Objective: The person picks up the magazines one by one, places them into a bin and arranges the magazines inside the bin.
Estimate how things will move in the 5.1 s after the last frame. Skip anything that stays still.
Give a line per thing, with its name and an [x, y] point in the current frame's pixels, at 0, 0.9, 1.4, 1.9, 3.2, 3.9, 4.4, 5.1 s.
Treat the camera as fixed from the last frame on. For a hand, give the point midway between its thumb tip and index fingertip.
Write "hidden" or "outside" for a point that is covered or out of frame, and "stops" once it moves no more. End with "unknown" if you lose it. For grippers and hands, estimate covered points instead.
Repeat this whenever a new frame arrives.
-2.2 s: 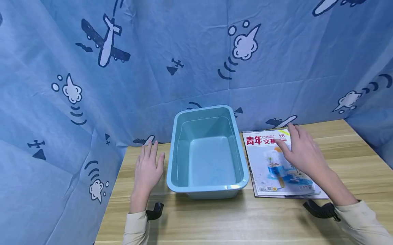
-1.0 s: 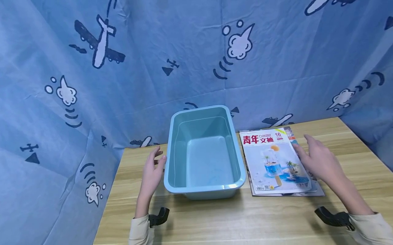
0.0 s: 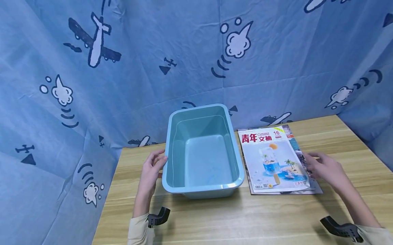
right hand: [315, 155] [317, 159] [310, 160] [308, 162] [307, 166] [305, 167] [305, 169] [308, 166]

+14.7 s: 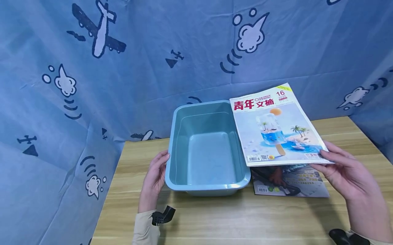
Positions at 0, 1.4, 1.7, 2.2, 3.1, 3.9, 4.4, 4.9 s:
white magazine with red Chinese title and popsicle cover: [273, 127] [246, 128] [241, 127] [234, 130] [223, 137] [225, 146] [224, 146] [222, 146]
right hand: [325, 145] [295, 142] [288, 141] [279, 141] [264, 144] [250, 142] [249, 143] [245, 140]

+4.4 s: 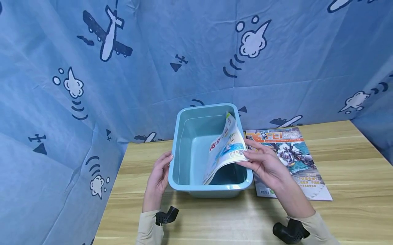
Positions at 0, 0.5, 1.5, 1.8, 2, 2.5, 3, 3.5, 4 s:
white magazine with red Chinese title and popsicle cover: [226, 148] [223, 147] [214, 163] stops
right hand: [251, 145] [246, 142] [251, 147] [253, 146] [255, 146] [258, 146] [263, 146] [266, 146] [271, 146]

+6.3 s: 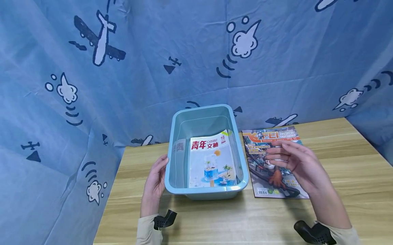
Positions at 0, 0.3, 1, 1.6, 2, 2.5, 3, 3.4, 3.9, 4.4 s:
right hand: [284, 145] [285, 146] [286, 146] [286, 144] [287, 143] [288, 143] [290, 144] [291, 143] [293, 144] [295, 144]

